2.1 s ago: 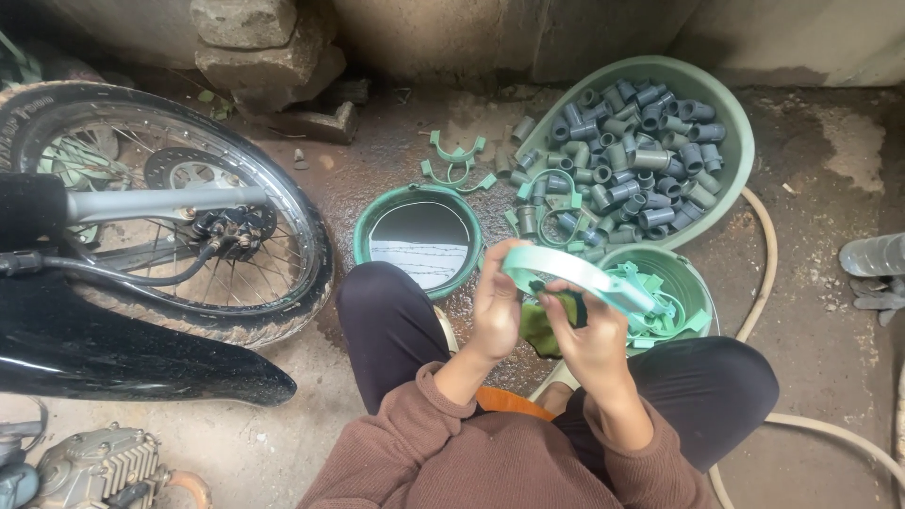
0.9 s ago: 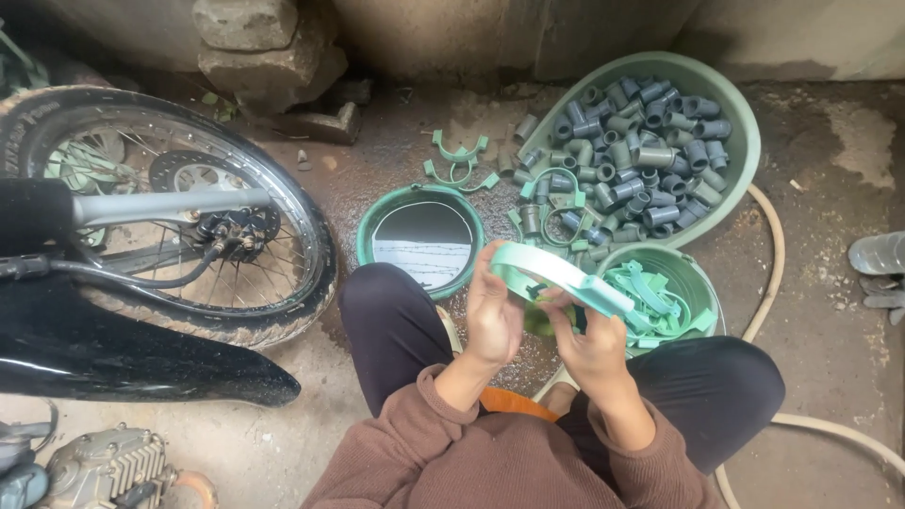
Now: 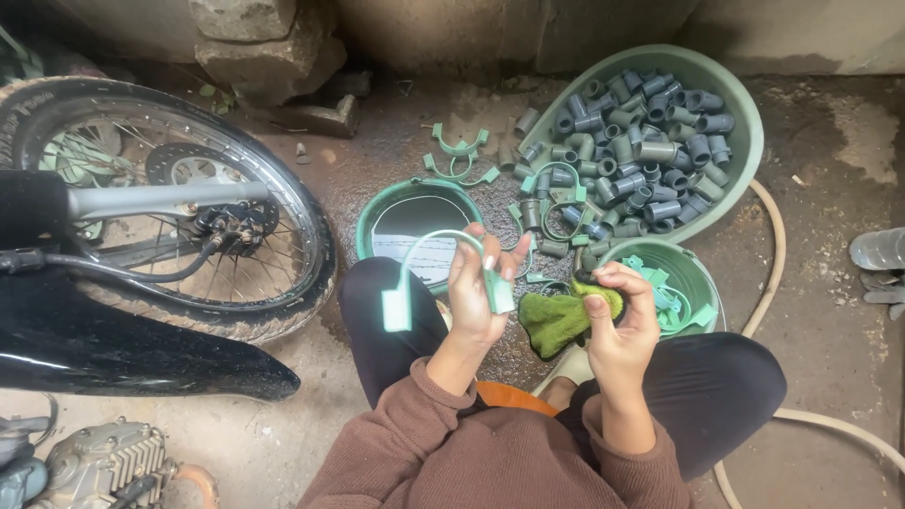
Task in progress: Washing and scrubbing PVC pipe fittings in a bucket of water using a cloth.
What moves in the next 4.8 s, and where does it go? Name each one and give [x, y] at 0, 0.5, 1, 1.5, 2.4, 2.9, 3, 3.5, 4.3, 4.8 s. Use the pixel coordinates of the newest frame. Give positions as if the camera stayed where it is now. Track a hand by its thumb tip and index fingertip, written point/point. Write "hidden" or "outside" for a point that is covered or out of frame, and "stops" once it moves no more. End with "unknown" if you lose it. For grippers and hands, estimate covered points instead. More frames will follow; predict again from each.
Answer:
mint green plastic pipe clamp: [444, 247] [460, 258] [460, 272] [451, 254] [584, 291] [559, 251] [544, 234] [423, 198] [452, 233] [525, 242]
green and black cloth: [563, 315] [534, 328] [537, 331] [522, 340] [537, 309] [486, 278] [477, 273] [437, 249] [469, 237] [559, 266]
left hand: [467, 241]/[480, 230] [485, 249]/[511, 267] [501, 259]/[507, 276] [472, 242]/[489, 257] [541, 265]/[521, 251] [563, 251]/[552, 250] [540, 235]/[536, 235] [432, 195]/[448, 202] [415, 191]/[424, 178] [550, 269]/[552, 251]
right hand: [591, 293]/[600, 289] [522, 302]/[522, 295] [522, 310]/[527, 296] [516, 321]/[510, 313] [528, 304]/[524, 282] [495, 308]/[491, 291] [489, 299]/[482, 281] [446, 238]/[432, 231] [463, 240]/[467, 211] [558, 259]/[557, 240]

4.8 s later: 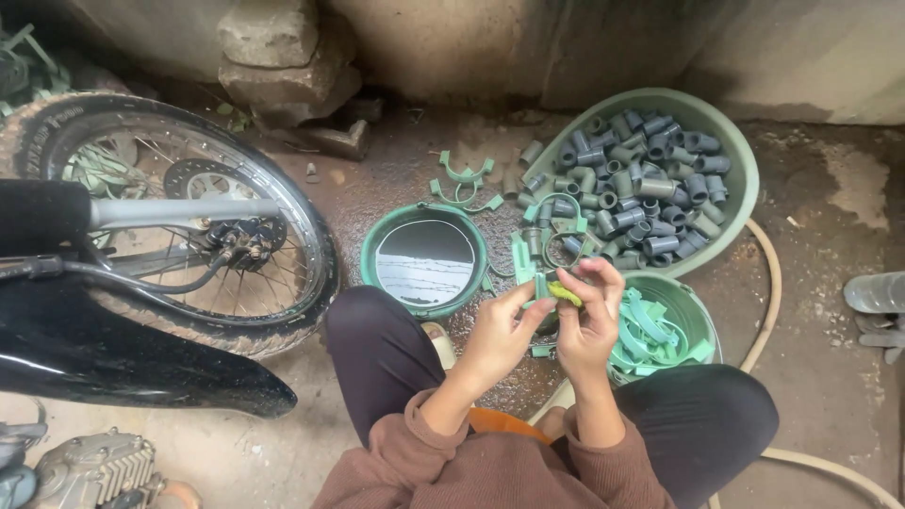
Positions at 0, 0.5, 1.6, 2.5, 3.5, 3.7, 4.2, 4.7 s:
mint green plastic pipe clamp: [529, 271] [538, 284] [529, 298] [530, 307] [535, 320] stops
green and black cloth: [561, 297] [588, 368] [577, 303] [587, 311] [591, 349] [574, 325] [623, 341] [572, 323]
left hand: [553, 300]/[555, 282] [577, 352]/[586, 328] [575, 343]/[560, 335] [563, 354]/[549, 344] [569, 375]/[551, 361] [564, 369]/[548, 356] [561, 371]/[545, 358] [559, 374]/[541, 362]
right hand: [561, 290]/[561, 272] [586, 332]/[588, 326] [590, 316]/[594, 311] [611, 335]/[598, 337] [566, 342]/[567, 339] [585, 337]/[583, 334] [619, 306]/[646, 324] [608, 353]/[594, 354]

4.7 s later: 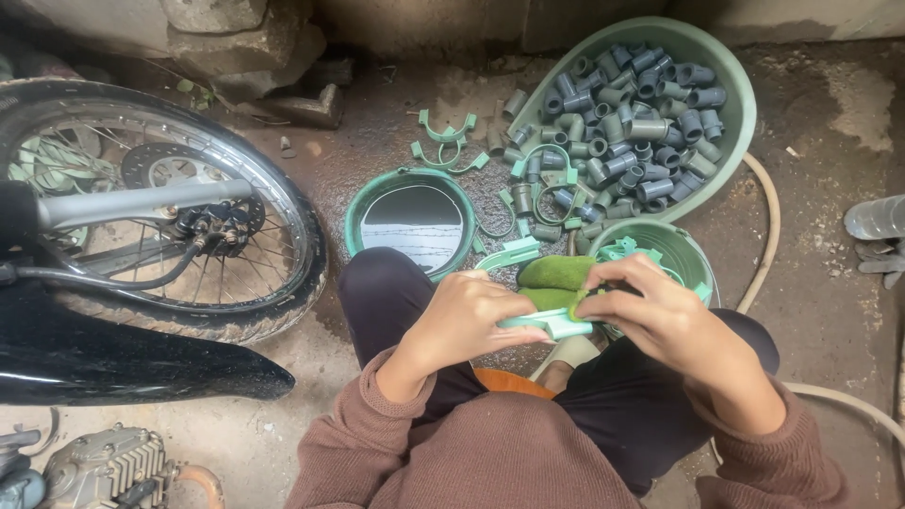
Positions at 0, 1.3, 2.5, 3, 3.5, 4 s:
mint green plastic pipe clamp: [515, 287] [480, 247] [529, 272] [545, 273] [538, 264] [531, 240]
green and black cloth: [557, 281] [574, 277] [587, 284] [573, 284] [562, 258] [533, 266]
left hand: [547, 335]/[529, 324] [547, 308]/[531, 299] [533, 303]/[543, 263] [547, 311]/[557, 261] [545, 307]/[552, 259] [485, 266]/[552, 259]
right hand: [596, 309]/[582, 311] [580, 290]/[554, 293] [621, 258]/[613, 257] [584, 257]/[572, 257] [579, 256]/[563, 248] [532, 280]/[517, 278]

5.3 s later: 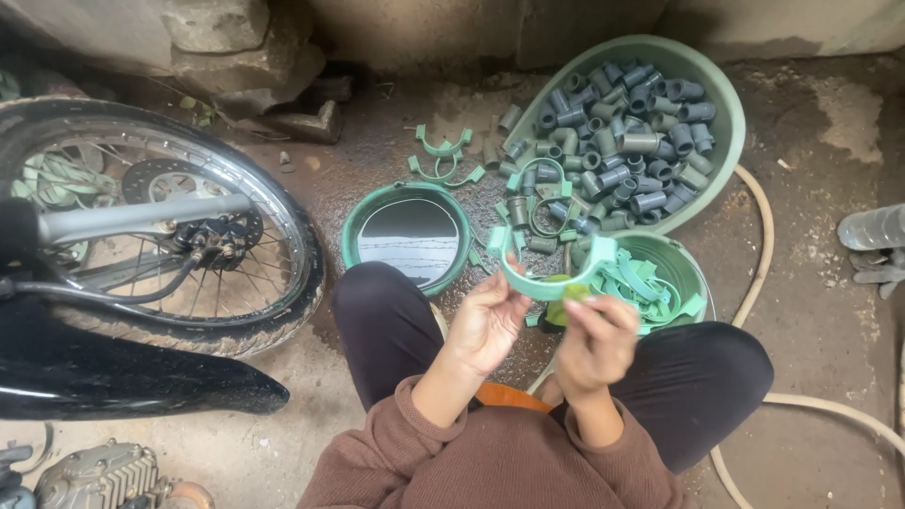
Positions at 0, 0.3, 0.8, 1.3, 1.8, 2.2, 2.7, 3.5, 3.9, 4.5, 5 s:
mint green plastic pipe clamp: [546, 283] [572, 285] [634, 285] [631, 275] hidden hidden hidden hidden hidden hidden hidden
green and black cloth: [566, 303] [604, 282] [715, 296] [663, 303] [656, 307] stops
mint green plastic pipe clamp: [544, 286] [544, 286] [544, 286] [544, 286] [544, 286] [541, 283] [432, 221] [439, 255] [439, 255] [454, 268] [456, 264]
teal bucket of water: [406, 239] [406, 239] [406, 239] [406, 239] [406, 239] [406, 239] [406, 239] [432, 247] [464, 267] stops
left hand: [507, 276]/[516, 262] [527, 275]/[539, 255] [607, 271]/[617, 254] [627, 302]/[622, 301] [515, 291]/[513, 284] [517, 301]/[529, 296] [432, 256]/[416, 242] [422, 296]/[392, 267] [455, 311]/[429, 287] [472, 280]/[463, 278] [479, 276]/[474, 265]
right hand: [577, 299]/[571, 301] [654, 266]/[652, 260] [767, 282]/[773, 272] [684, 301]/[687, 291] [537, 298]/[538, 290] [527, 288]/[534, 297] [437, 248]/[446, 248] [480, 273]/[490, 281] [509, 297]/[514, 303] [468, 285]/[468, 267] [462, 290]/[461, 283]

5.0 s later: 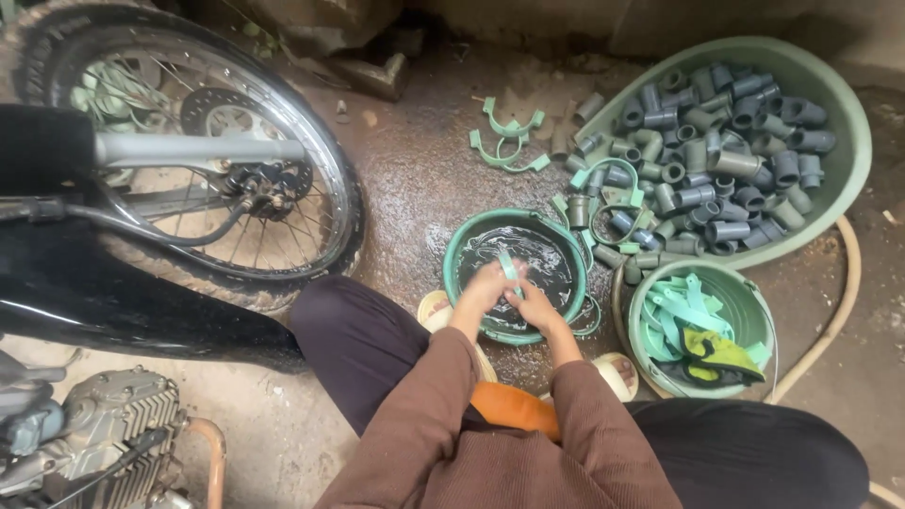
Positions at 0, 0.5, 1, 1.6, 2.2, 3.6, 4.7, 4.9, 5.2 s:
mint green plastic pipe clamp: [508, 267] [510, 274] [512, 286] [509, 270] [495, 277] [511, 272] stops
left hand: [525, 281]/[521, 266] [518, 267]/[520, 256] [527, 269]/[523, 266] [521, 268]/[520, 261] [517, 270]/[509, 257] [499, 249]/[515, 247] [523, 272]/[516, 251] [505, 254]/[505, 257] [521, 268]/[510, 262]
right hand: [504, 291]/[502, 282] [510, 278]/[508, 285] [502, 290]/[507, 287] [503, 291]/[510, 289] [496, 294]/[495, 290] [515, 273]/[513, 294] [524, 278]/[520, 276] [521, 283]/[519, 277] [520, 278]/[519, 269]

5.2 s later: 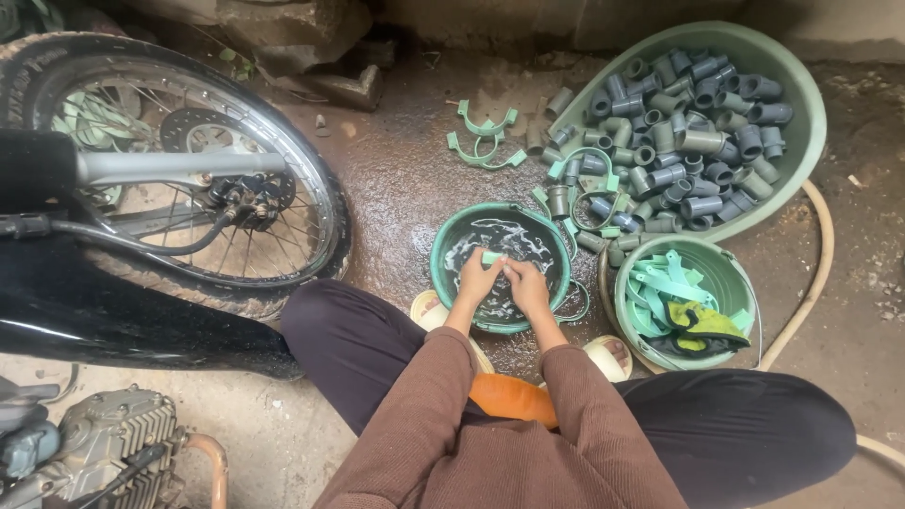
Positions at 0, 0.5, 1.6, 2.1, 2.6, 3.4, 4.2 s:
mint green plastic pipe clamp: [493, 260] [502, 277] [512, 252] [503, 272] [492, 268] [509, 256] [504, 266]
left hand: [505, 257]/[495, 253] [503, 257]/[497, 265] [478, 262]/[473, 257] [483, 275]/[481, 270] [491, 252]/[496, 256] [517, 264]/[518, 252] [500, 258]/[503, 259]
right hand: [505, 267]/[504, 260] [510, 271]/[505, 266] [498, 265]/[509, 258] [509, 264]/[500, 278] [484, 292]/[486, 277] [498, 269]/[491, 269] [509, 259]/[505, 275]

